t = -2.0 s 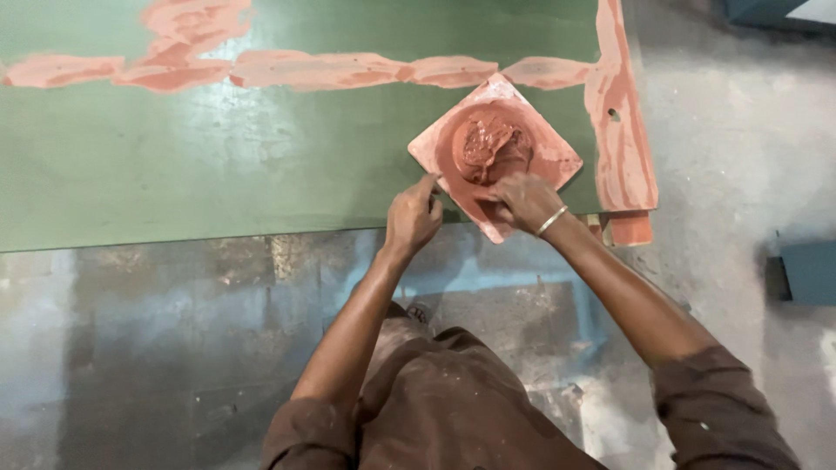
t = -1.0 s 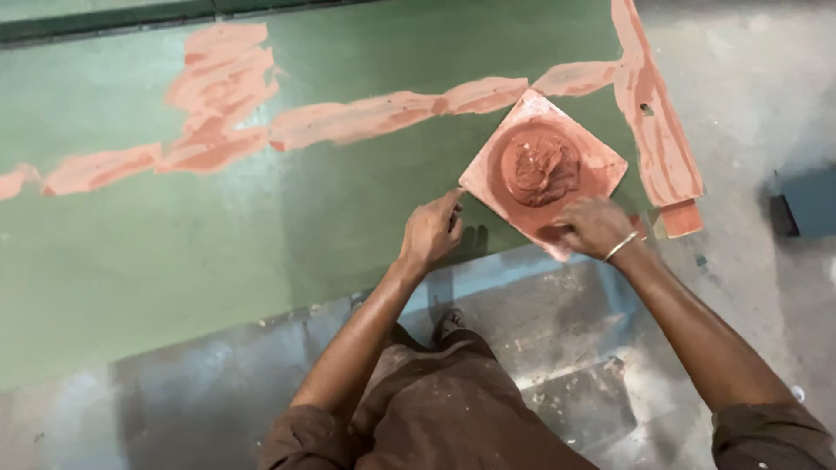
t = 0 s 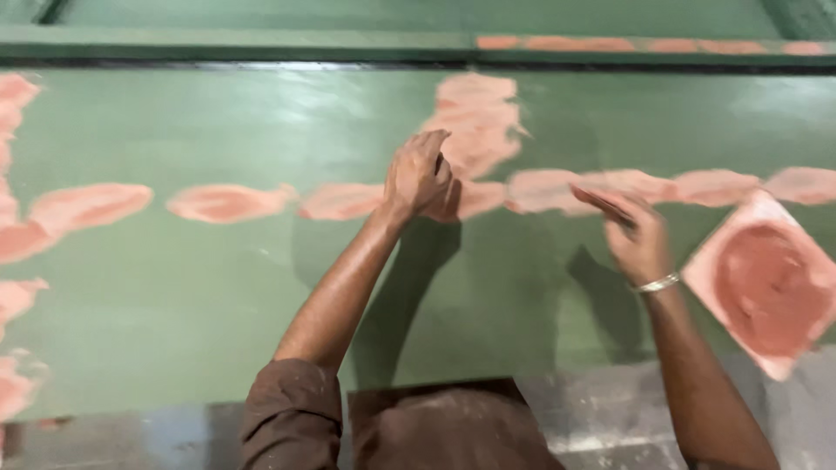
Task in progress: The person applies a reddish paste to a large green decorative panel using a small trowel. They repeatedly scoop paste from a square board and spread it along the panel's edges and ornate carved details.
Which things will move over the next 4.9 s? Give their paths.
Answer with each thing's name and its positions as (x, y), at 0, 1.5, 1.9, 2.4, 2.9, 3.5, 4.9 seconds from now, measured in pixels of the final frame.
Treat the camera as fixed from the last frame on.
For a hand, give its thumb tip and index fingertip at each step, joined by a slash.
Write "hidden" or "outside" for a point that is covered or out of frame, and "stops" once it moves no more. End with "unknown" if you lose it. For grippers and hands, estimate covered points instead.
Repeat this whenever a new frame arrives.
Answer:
small flat putty scraper: (598, 202) (425, 23) (443, 44) (492, 24) (305, 35) (326, 10) (170, 35)
left hand: (440, 158)/(444, 132) (346, 77)/(337, 29) (380, 82)/(369, 33) (376, 83)/(368, 35) (268, 86)/(240, 40) (207, 80)/(187, 35) (103, 60)/(71, 11)
right hand: (614, 215)/(597, 191) (439, 36)/(425, 18) (462, 44)/(452, 33) (498, 34)/(485, 22) (334, 54)/(315, 24) (326, 24)/(327, 23) (177, 36)/(178, 33)

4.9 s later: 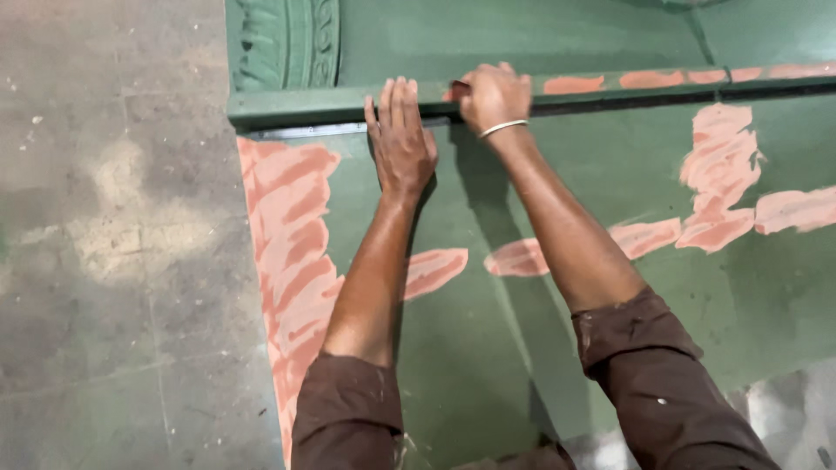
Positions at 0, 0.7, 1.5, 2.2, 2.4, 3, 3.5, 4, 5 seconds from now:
small flat putty scraper: (458, 89) (454, 88) (403, 82) (336, 111) (251, 108) (260, 97) (247, 142) (132, 113) (141, 18)
left hand: (416, 126)/(404, 82) (339, 221)/(310, 183) (267, 214)/(256, 177) (221, 143)/(198, 96) (213, 128)/(196, 86) (204, 127)/(203, 100) (155, 147)/(180, 152) (88, 101)/(115, 96) outside/(154, 1)
right hand: (470, 90)/(466, 86) (463, 103)/(454, 86) (416, 104)/(407, 85) (349, 128)/(325, 92) (278, 142)/(251, 93) (265, 109)/(259, 93) (263, 150)/(264, 138) (141, 117)/(106, 56) (231, 48)/(253, 35)

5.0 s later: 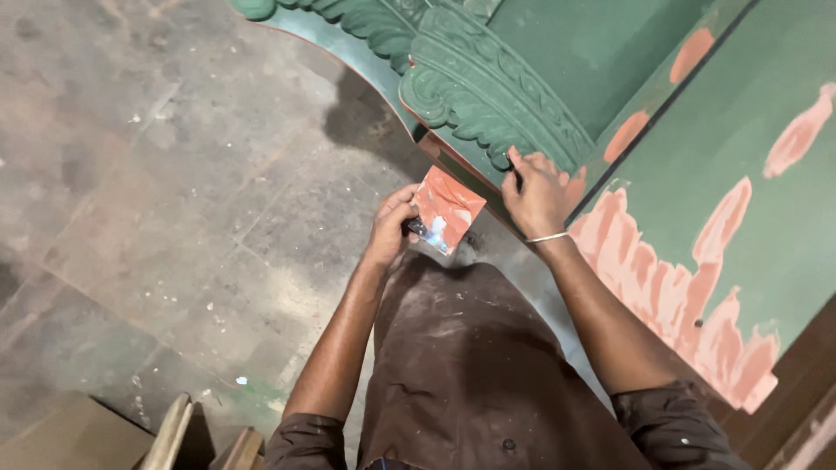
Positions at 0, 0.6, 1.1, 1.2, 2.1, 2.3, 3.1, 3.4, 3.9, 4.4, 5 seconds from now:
small flat putty scraper: (444, 210) (449, 231) (462, 265) (464, 268) (428, 215) (428, 208) (451, 205) (458, 186) (403, 120) (358, 67) (355, 70)
left hand: (415, 207)/(433, 189) (423, 214)/(444, 202) (450, 238)/(471, 235) (454, 240)/(475, 239) (401, 212)/(416, 192) (400, 207)/(413, 185) (422, 194)/(441, 172) (429, 170)/(452, 153) (378, 101)/(401, 93) (339, 42)/(366, 44) (339, 44)/(366, 50)
right hand: (509, 175)/(510, 150) (507, 222)/(493, 185) (521, 272)/(490, 244) (521, 276)/(493, 253) (451, 119)/(421, 109) (459, 114)/(430, 102) (494, 168)/(451, 152) (519, 144)/(476, 133) (451, 50)/(440, 20) (425, 24)/outside (413, 17)/outside

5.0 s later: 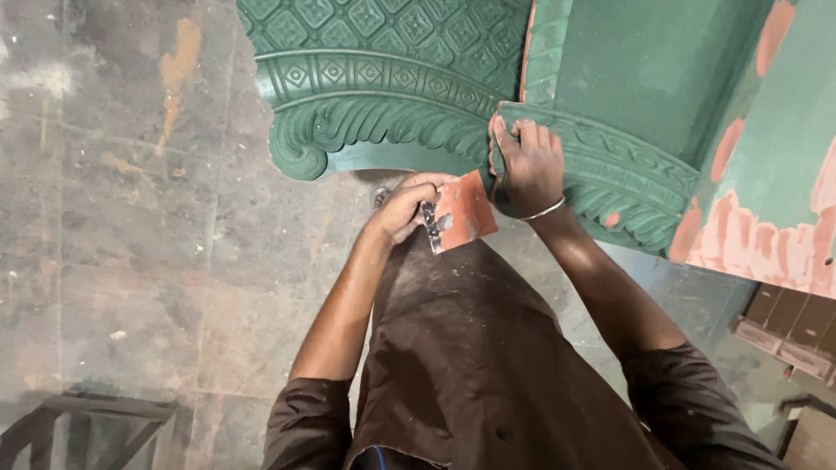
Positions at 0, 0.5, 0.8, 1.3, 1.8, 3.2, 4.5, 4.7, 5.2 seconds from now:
small flat putty scraper: (458, 211) (479, 211) (484, 181) (495, 171) (500, 173) (524, 127) (474, 51) (474, 68) (423, 130)
left hand: (436, 197)/(457, 186) (457, 187)/(480, 180) (457, 168)/(478, 152) (467, 165)/(485, 145) (471, 168)/(487, 147) (500, 109)/(523, 96) (456, 26)/(481, 30) (453, 42)/(479, 42) (401, 92)/(433, 91)
right hand: (502, 154)/(496, 124) (536, 211)/(510, 194) (571, 157)/(552, 143) (568, 114)/(547, 90) (578, 112)/(550, 91) (621, 111)/(596, 94) outside (568, 14)/outside (512, 103)/(485, 58)

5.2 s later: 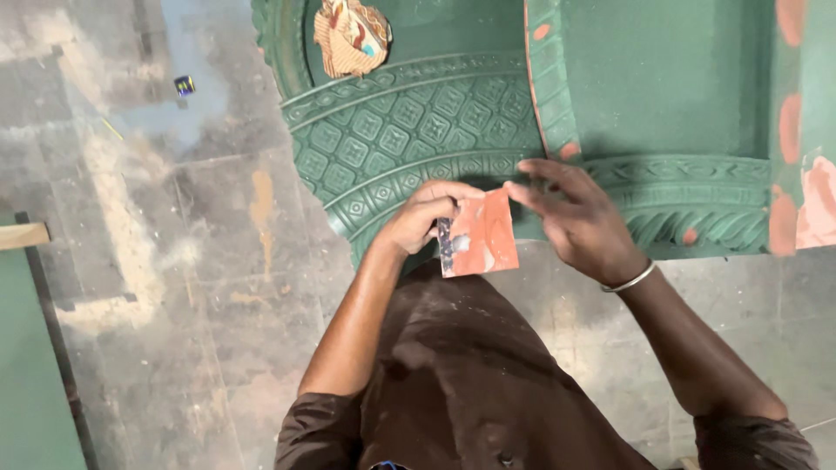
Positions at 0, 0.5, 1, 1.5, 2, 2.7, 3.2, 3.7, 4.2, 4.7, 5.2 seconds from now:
small flat putty scraper: (478, 234) (310, 237) (228, 187) (173, 61) outside outside outside outside outside outside outside
crumpled striped cloth rag: (351, 35) (351, 35) (351, 35) (345, 34) outside stops
left hand: (449, 211)/(475, 199) (289, 214)/(316, 203) (198, 155)/(235, 151) (148, 25)/(185, 24) outside outside outside outside outside outside outside
right hand: (548, 206)/(512, 187) (390, 212)/(365, 163) (263, 103)/(185, 16) (331, 30)/outside outside outside outside outside outside outside outside

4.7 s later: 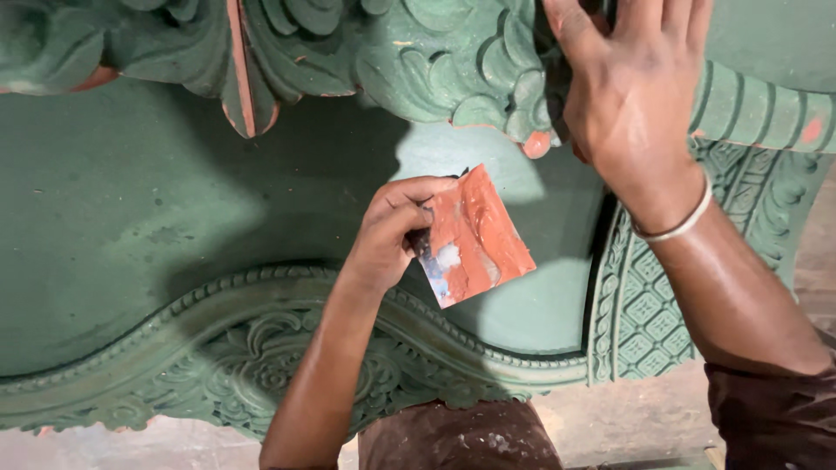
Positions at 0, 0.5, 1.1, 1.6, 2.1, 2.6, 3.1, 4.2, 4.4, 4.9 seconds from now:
small flat putty scraper: (475, 238) (517, 266) (594, 249) (589, 242) (591, 247) (581, 251) (591, 268) (564, 265) (564, 264) (538, 287)
left hand: (424, 217)/(456, 192) (478, 232)/(513, 219) (543, 219)/(576, 199) (545, 216)/(573, 194) (551, 223)/(578, 204) (542, 226)/(567, 206) (564, 236)/(591, 227) (531, 238)/(554, 223) (529, 239)/(551, 224) (506, 255)/(537, 237)
right hand: (599, 65)/(564, 10) (623, 260)/(564, 252) (723, 139)/(718, 84) (727, 154)/(707, 97) (721, 138)/(711, 95) (718, 152)/(707, 95) (698, 276)/(670, 268) (703, 193)/(691, 157) (695, 190)/(692, 150) (657, 284)/(623, 273)

